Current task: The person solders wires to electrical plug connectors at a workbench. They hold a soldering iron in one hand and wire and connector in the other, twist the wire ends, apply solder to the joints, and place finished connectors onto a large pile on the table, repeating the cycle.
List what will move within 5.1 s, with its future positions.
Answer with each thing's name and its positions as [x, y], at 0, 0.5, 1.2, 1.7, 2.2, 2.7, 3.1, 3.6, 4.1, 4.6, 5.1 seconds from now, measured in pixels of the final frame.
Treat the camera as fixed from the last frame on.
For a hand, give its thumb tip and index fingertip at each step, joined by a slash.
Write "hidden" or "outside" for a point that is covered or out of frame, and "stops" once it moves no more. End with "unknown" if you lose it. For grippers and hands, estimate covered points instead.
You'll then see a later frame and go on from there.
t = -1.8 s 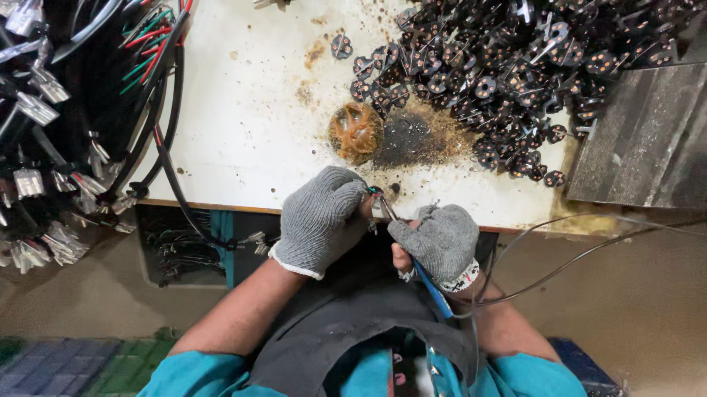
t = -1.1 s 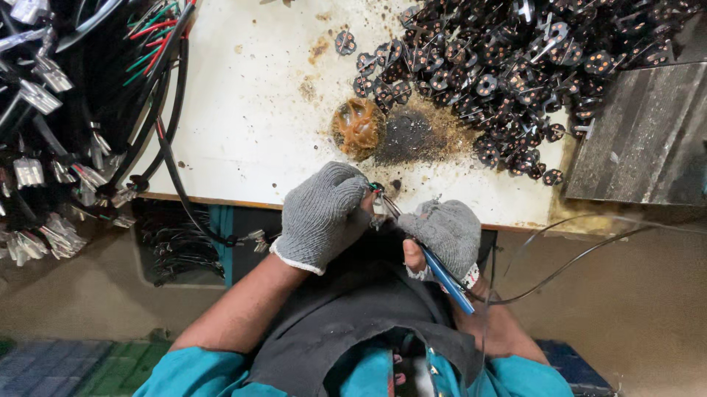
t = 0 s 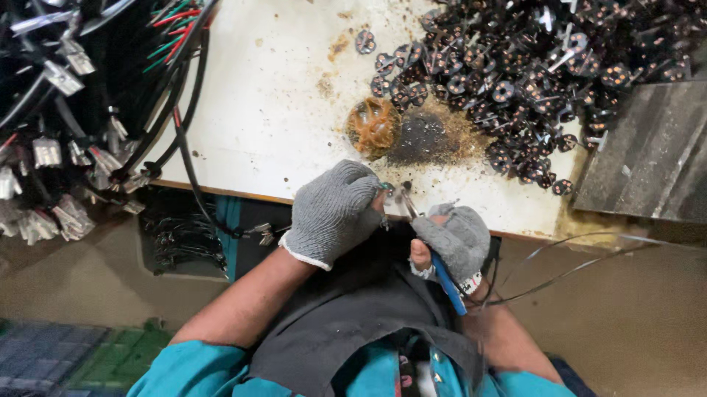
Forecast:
blue-handled soldering iron: [433, 256] [455, 218] [435, 203] [434, 204] [468, 214] [572, 172] [488, 222] [439, 222] [457, 222] [431, 197] [433, 197]
black cable with round connector attached: [381, 189] [382, 180] [383, 181] [339, 207] outside outside hidden hidden hidden hidden hidden
round black connector: hidden hidden hidden hidden hidden hidden hidden [385, 201] [373, 195] [381, 190] [394, 180]
left hand: [383, 195]/[374, 194] [381, 189]/[375, 186] [383, 190]/[377, 186] [331, 239]/[334, 208] [441, 119]/[505, 52] [381, 234]/[380, 220] [390, 231]/[388, 196] [384, 219]/[374, 208] [368, 210]/[377, 180] [354, 198]/[354, 185] [215, 183]/[183, 186]
right hand: [411, 238]/[414, 225] [428, 217]/[447, 186] [402, 186]/[429, 172] [401, 188]/[427, 174] [430, 193]/[466, 188] [526, 144]/[586, 137] [449, 189]/[462, 190] [399, 207]/[406, 203] [411, 209]/[434, 192] [387, 187]/[414, 186] [392, 175]/[411, 174]

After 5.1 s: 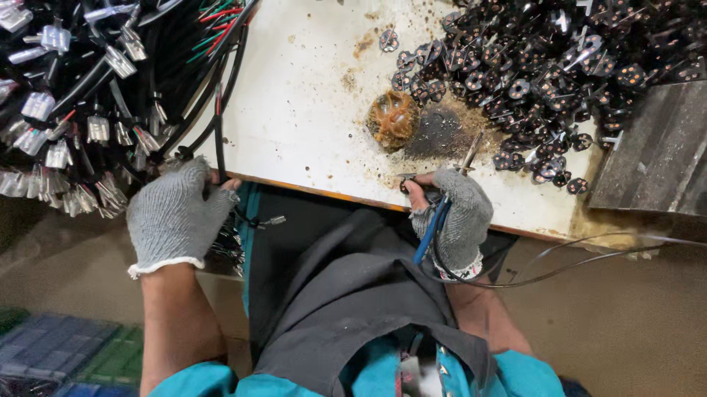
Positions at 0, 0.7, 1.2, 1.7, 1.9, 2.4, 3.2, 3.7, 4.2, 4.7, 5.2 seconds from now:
blue-handled soldering iron: [446, 203] [469, 256] [461, 257] [470, 264] [471, 257] [462, 241] [453, 211] [440, 215] [458, 225] [451, 252] [442, 253]
black cable with red and green wires: [221, 165] [367, 255] [386, 245] [383, 233] [368, 233] [373, 231] [340, 148] [341, 165] [376, 197] [383, 199] [385, 200]
left hand: [235, 184]/[206, 186] [345, 268]/[345, 252] [390, 250]/[383, 234] [380, 244]/[380, 236] [383, 241]/[377, 219] [387, 241]/[385, 227] [365, 148]/[354, 146] [370, 161]/[358, 162] [391, 197]/[388, 191] [389, 204]/[391, 194] [389, 207]/[384, 197]
right hand: [406, 181]/[424, 180] [406, 249]/[423, 235] [407, 242]/[415, 241] [412, 243]/[450, 245] [413, 244]/[425, 240] [411, 231]/[450, 215] [417, 192]/[426, 188] [400, 197]/[418, 191] [433, 232]/[450, 194] [424, 236]/[430, 224] [419, 242]/[421, 224]

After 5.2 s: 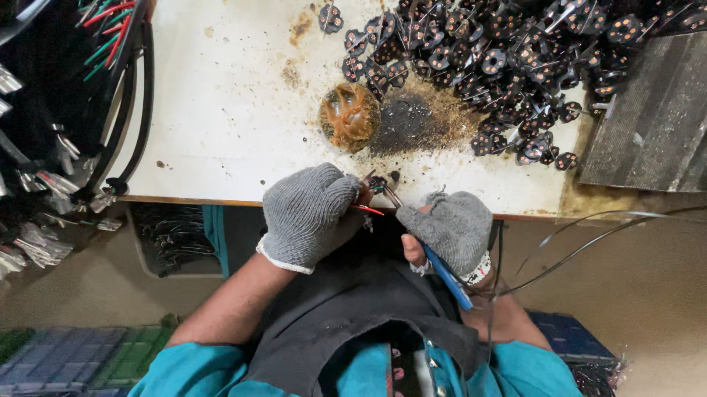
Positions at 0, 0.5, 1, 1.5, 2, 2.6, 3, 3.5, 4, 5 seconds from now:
blue-handled soldering iron: [425, 247] [421, 246] [428, 245] [421, 245] [432, 239] [437, 197] [426, 202] [432, 217] [441, 218] [440, 236]
black cable with red and green wires: [356, 203] [357, 201] [357, 200] [357, 199] [357, 199] [356, 198] [359, 198] [367, 202] [363, 206] [356, 225]
round black connector: [378, 184] [377, 183] [378, 183] [378, 182] [377, 181] [376, 182] [375, 181] [387, 177] [383, 170] [375, 180]
left hand: [363, 206]/[355, 198] [364, 204]/[357, 196] [367, 199]/[356, 196] [366, 199]/[356, 194] [368, 198]/[356, 194] [365, 197]/[355, 192] [356, 211]/[349, 201] [369, 212]/[360, 205] [361, 221]/[361, 211] [377, 234]/[365, 228]
right hand: [401, 237]/[400, 218] [396, 234]/[396, 221] [405, 235]/[406, 228] [400, 238]/[397, 226] [402, 217]/[410, 204] [399, 189]/[412, 177] [393, 190]/[390, 174] [380, 211]/[389, 201] [388, 207]/[397, 205] [388, 227]/[425, 218]

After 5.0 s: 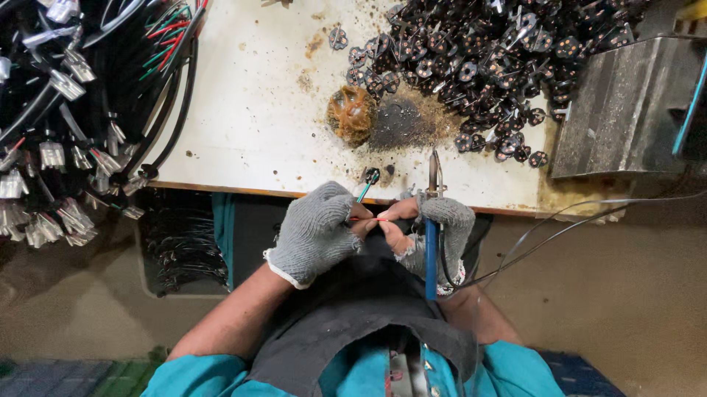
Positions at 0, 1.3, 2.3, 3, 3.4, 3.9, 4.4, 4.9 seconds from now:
blue-handled soldering iron: [431, 225] [428, 191] [425, 205] [400, 197] [400, 198] [399, 198] [399, 198] [413, 233]
black cable with red and green wires: [356, 216] [293, 118] [340, 214] [345, 179] [346, 174] [348, 175] [349, 177] [353, 177]
round black connector: [372, 175] [307, 76] [379, 189] [364, 178] stops
left hand: [375, 225]/[364, 219] [321, 119]/[305, 120] [357, 230]/[346, 225] [350, 189]/[341, 183] [354, 184]/[345, 179] [358, 187]/[347, 183] stops
right hand: [385, 221]/[417, 207] [392, 184]/[405, 173] [369, 206]/[395, 193] [372, 183]/[374, 172] [364, 197]/[375, 173] [364, 197]/[376, 175] [364, 196]/[375, 178] [386, 227]/[390, 205]

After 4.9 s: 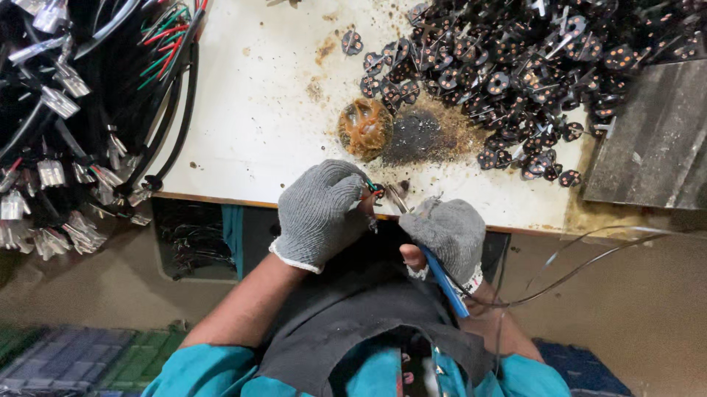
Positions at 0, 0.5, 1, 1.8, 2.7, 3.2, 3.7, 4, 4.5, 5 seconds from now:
blue-handled soldering iron: [426, 251] [411, 260] [425, 257] [417, 263] [423, 257] [424, 247] [551, 204] [528, 204] [507, 225] [454, 221]
round black connector: hidden hidden hidden [503, 158] [503, 158] [503, 158] [503, 158] [485, 174] [440, 189] [418, 199]
round black connector: hidden hidden hidden [487, 159] [487, 159] [487, 159] [487, 159] [481, 162] [469, 162] [469, 162]
right hand: [398, 243]/[403, 220] [396, 249]/[399, 248] [404, 244]/[400, 229] [402, 253]/[399, 245] [401, 243]/[398, 230] [397, 234]/[404, 223] [518, 175]/[550, 172] [492, 178]/[497, 176] [449, 202]/[475, 204] [421, 202]/[430, 194]

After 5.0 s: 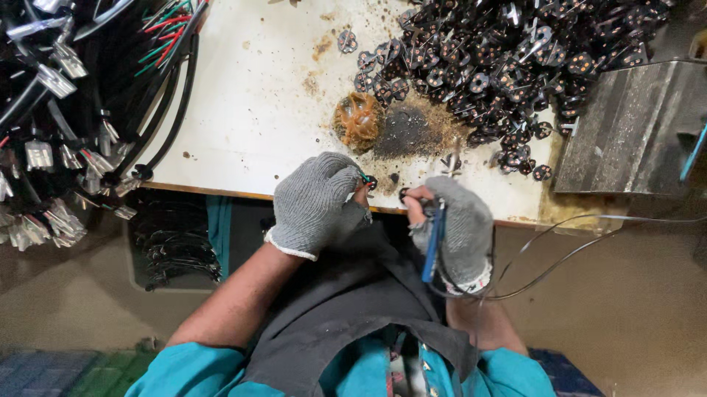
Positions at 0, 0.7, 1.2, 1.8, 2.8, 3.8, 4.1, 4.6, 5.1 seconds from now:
blue-handled soldering iron: [440, 214] [412, 204] [398, 192] [412, 207] [405, 211] [427, 211] [453, 210] [429, 219] [435, 223]
black cable with red and green wires: [360, 182] [363, 182] [363, 189] [362, 183] outside outside outside outside hidden
round black connector: [405, 195] hidden hidden [387, 172] hidden [380, 182] stops
black cable with red and green wires: [186, 101] [186, 101] [186, 101] [186, 101] [186, 101] [233, 167] [337, 223] [360, 216] [362, 212]
left hand: [365, 188]/[357, 183] [363, 190]/[357, 181] [362, 191]/[356, 182] [361, 188]/[355, 181] [478, 105]/[524, 67] [227, 175]/[233, 173] [322, 230]/[323, 232] [364, 229]/[356, 217] [362, 211]/[352, 216]
right hand: [409, 197]/[417, 190] [396, 193]/[392, 180] [387, 181]/[385, 165] [384, 183]/[390, 176] [400, 184]/[392, 171] [383, 194]/[407, 191] [401, 207]/[433, 184] [377, 213]/[387, 208] [387, 213]/[388, 208]

